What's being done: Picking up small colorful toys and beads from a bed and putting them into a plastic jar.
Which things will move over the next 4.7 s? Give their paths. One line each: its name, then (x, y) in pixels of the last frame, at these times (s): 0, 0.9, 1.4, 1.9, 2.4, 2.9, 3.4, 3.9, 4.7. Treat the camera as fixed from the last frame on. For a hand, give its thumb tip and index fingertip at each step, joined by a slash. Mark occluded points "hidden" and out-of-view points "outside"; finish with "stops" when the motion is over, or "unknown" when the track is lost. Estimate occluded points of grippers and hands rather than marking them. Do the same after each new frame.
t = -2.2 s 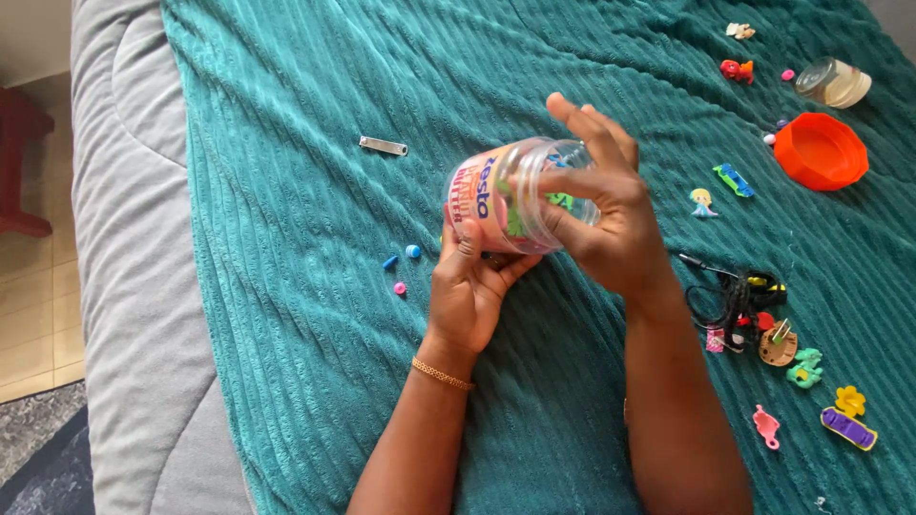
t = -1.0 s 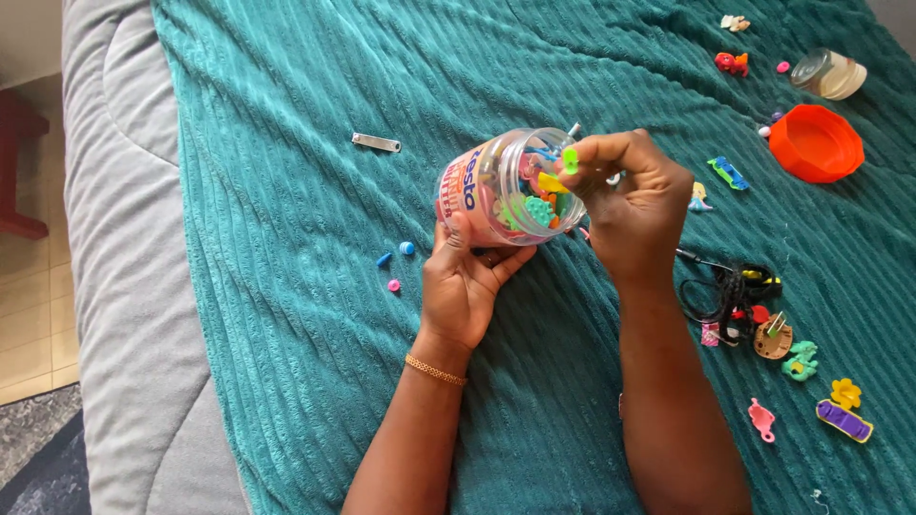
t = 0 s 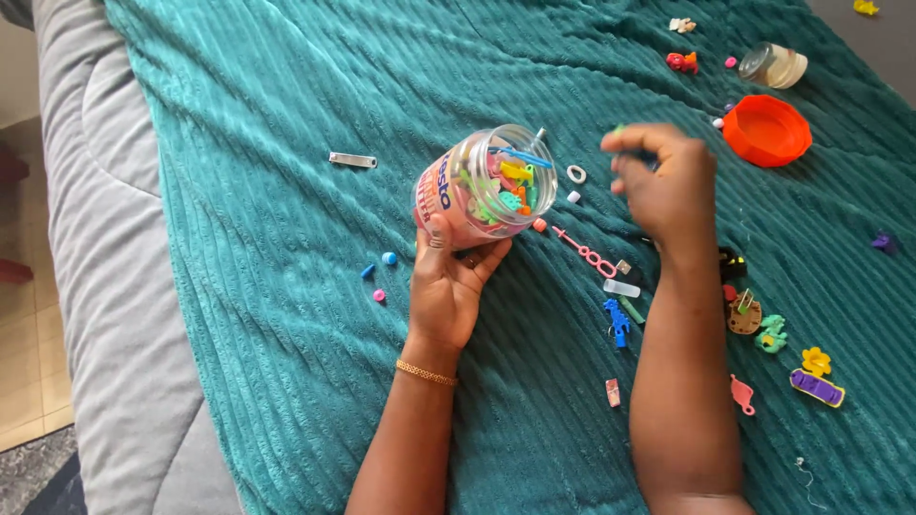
clear plastic jar with pink label: (484, 187) (472, 187) (482, 206) (477, 212) (478, 209) (502, 257) (544, 261) (590, 311) (585, 303)
pink bubble wand: (587, 253) (594, 242) (523, 192) (517, 220) hidden hidden hidden hidden hidden
bundled black cable: (730, 266) (730, 266) (730, 266) (730, 266) (730, 266) (730, 266) (729, 272) (738, 300) (614, 344)
left hand: (433, 219)/(451, 196) (405, 220)/(401, 186) (424, 235)/(414, 203) (419, 243)/(411, 214) (425, 245)/(417, 216) (533, 302)/(464, 254) (552, 326)/(500, 263) (627, 388)/(550, 237) (616, 344)/(537, 248)
right hand: (615, 175)/(604, 157) (573, 233)/(570, 205) (545, 187)/(570, 162) (525, 212)/(548, 181) (502, 244)/(499, 220) (506, 272)/(514, 237) (685, 264)/(678, 226) (750, 230)/(720, 224) (641, 285)/(659, 219)

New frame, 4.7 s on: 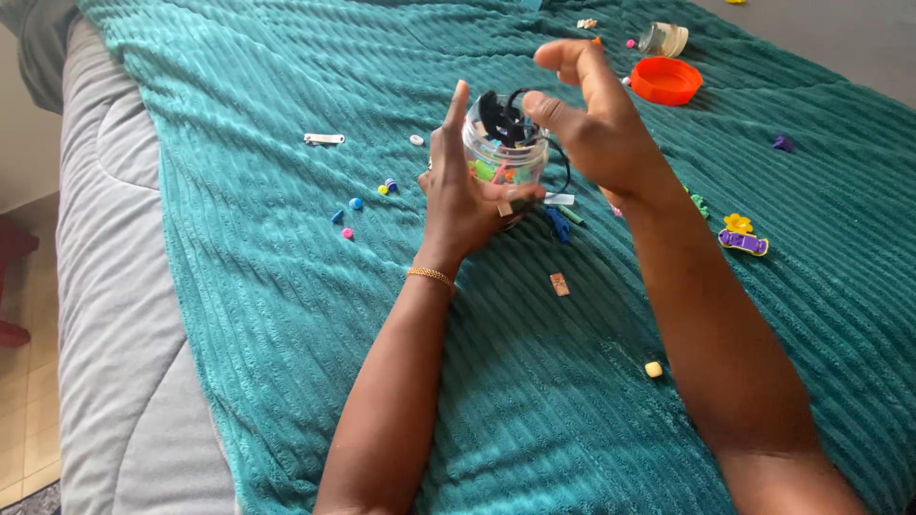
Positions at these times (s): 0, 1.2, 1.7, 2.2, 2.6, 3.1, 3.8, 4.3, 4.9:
clear plastic jar with pink label: (505, 150) (507, 173) (513, 170) (516, 170) (516, 169) (514, 176) (528, 159) (540, 154) (537, 157)
bundled black cable: (508, 122) (507, 128) (520, 134) (523, 134) (519, 135) (509, 144) (532, 136) (550, 132) (539, 137)
red and yellow toy pieces: hidden hidden hidden hidden hidden hidden (638, 192) (623, 107) hidden
left hand: (545, 204)/(452, 87) (538, 177)/(490, 97) (538, 176)/(501, 103) (538, 181)/(501, 107) (535, 184)/(502, 105) (542, 192)/(512, 99) (545, 172)/(505, 123) (558, 171)/(536, 107) (564, 169)/(489, 94)
right hand: (539, 106)/(545, 53) (508, 181)/(503, 158) (546, 102)/(528, 106) (575, 80)/(550, 86) (547, 88)/(544, 75) (511, 132)/(512, 120) (652, 235)/(615, 168) (627, 110)/(610, 106) (570, 75)/(563, 59)

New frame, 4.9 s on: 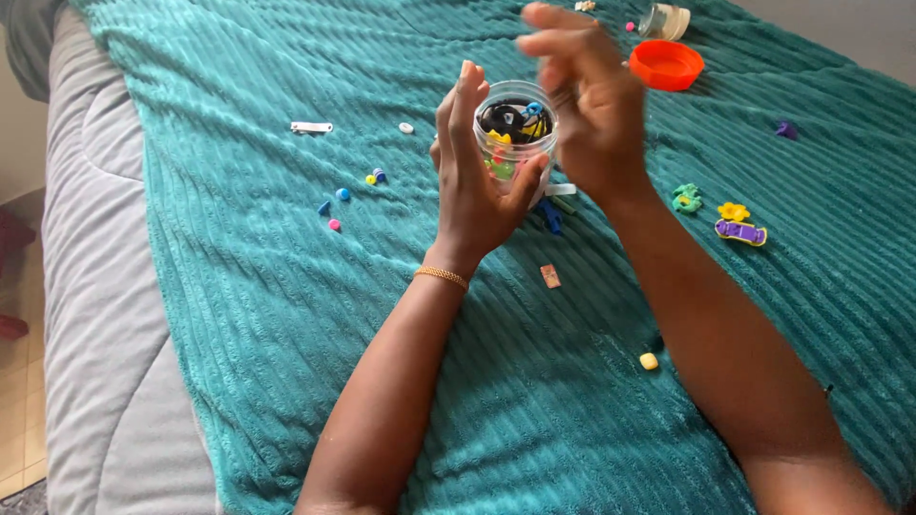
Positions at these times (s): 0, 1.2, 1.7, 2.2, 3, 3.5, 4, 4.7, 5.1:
clear plastic jar with pink label: (512, 143) (500, 174) (500, 174) (500, 174) (500, 174) (500, 174) (500, 174) (500, 174) (494, 161)
bundled black cable: (512, 122) (503, 143) (503, 143) (503, 143) (503, 143) (503, 143) (503, 143) (495, 135) (491, 130)
mint green toy: (686, 199) (751, 127) hidden hidden hidden (576, 107) hidden hidden (513, 149)
yellow flower and purple toy skateboard: (739, 225) (739, 225) (770, 298) (816, 405) (613, 195) (515, 149) (425, 106) (454, 123) (468, 132)
thin dark clip: hidden hidden hidden outside (770, 175) (494, 84) hidden hidden hidden
left hand: (545, 156)/(463, 80) (661, 288)/(703, 257) (720, 249)/(752, 244) (910, 466)/outside (726, 185)/(732, 175) (467, 96)/(466, 78) (441, 94)/(452, 40) (494, 95)/(478, 47) (518, 179)/(490, 67)
right hand: (544, 57)/(536, 40) (715, 106)/(714, 79) (744, 184)/(750, 182) (726, 191)/(746, 176) (738, 171)/(741, 175) (535, 90)/(517, 43) (504, 98)/(479, 79) (497, 114)/(491, 51) (615, 141)/(613, 98)

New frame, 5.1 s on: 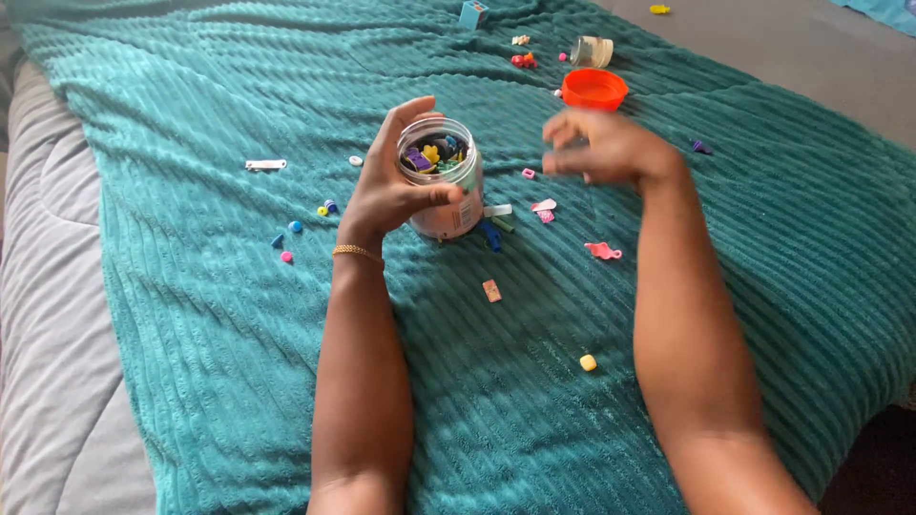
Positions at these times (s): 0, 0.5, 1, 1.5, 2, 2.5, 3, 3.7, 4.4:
clear plastic jar with pink label: (441, 177) (439, 181) (403, 146) (427, 153) (505, 185) (502, 197) (443, 147) (467, 63) (467, 57)
bundled black cable: (435, 152) (433, 153) (395, 123) (424, 126) (505, 160) (471, 141) (441, 124) (466, 44) (463, 39)
mint green toy: (449, 163) (449, 163) (412, 132) (441, 137) (516, 172) hidden hidden hidden (486, 53)
yellow flower and purple toy skateboard: (422, 157) (420, 159) (382, 129) (410, 133) (489, 163) hidden hidden hidden hidden
pink toy scoop: (603, 250) (603, 250) (611, 264) (602, 204) (593, 151) (529, 136) (441, 116) (465, 19) (459, 5)
blue toy figure: (490, 235) (490, 235) (490, 235) (546, 185) (600, 137) (527, 137) (435, 136) (461, 49) (455, 38)
pink and white toy tags: (544, 210) (534, 190) (533, 205) stops
red and orange toy figure: (522, 60) (522, 60) (522, 60) (522, 60) (522, 60) (522, 60) (522, 60) (514, 88) hidden
left hand: (463, 191)/(432, 102) (464, 198)/(433, 105) (440, 148)/(376, 71) (467, 150)/(404, 72) (540, 202)/(500, 89) (537, 185)/(487, 79) (489, 143)/(401, 69) (509, 72)/(427, 6) (504, 73)/(437, 32)
right hand: (545, 157)/(541, 123) (539, 183)/(533, 167) (588, 275)/(586, 232) (503, 261)/(483, 239) (616, 114)/(602, 119) (481, 152)/(479, 128) (537, 166)/(533, 163) (518, 114)/(516, 101) (512, 72)/(496, 60)

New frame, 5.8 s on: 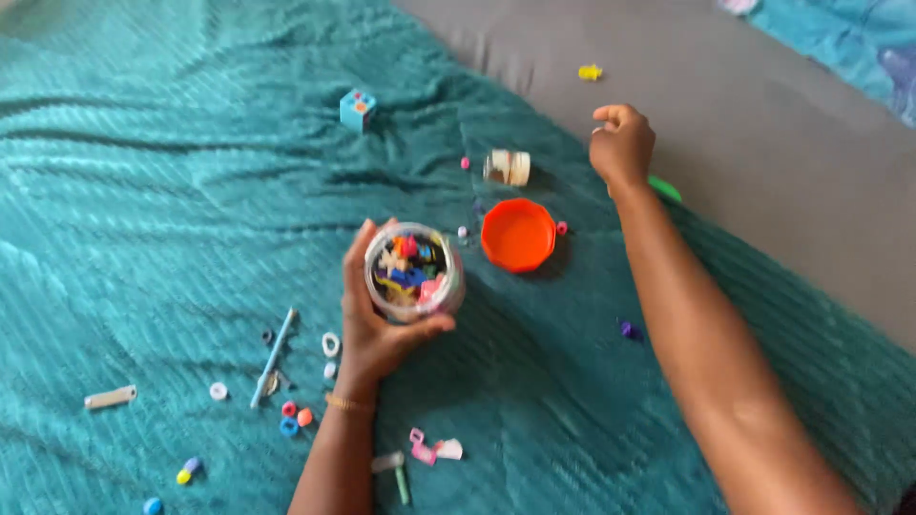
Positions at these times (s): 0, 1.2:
red and orange toy figure: (406, 248) (361, 288)
left hand: (454, 326)/(371, 225) (449, 338)/(346, 247)
right hand: (600, 131)/(599, 114) (569, 186)/(563, 179)

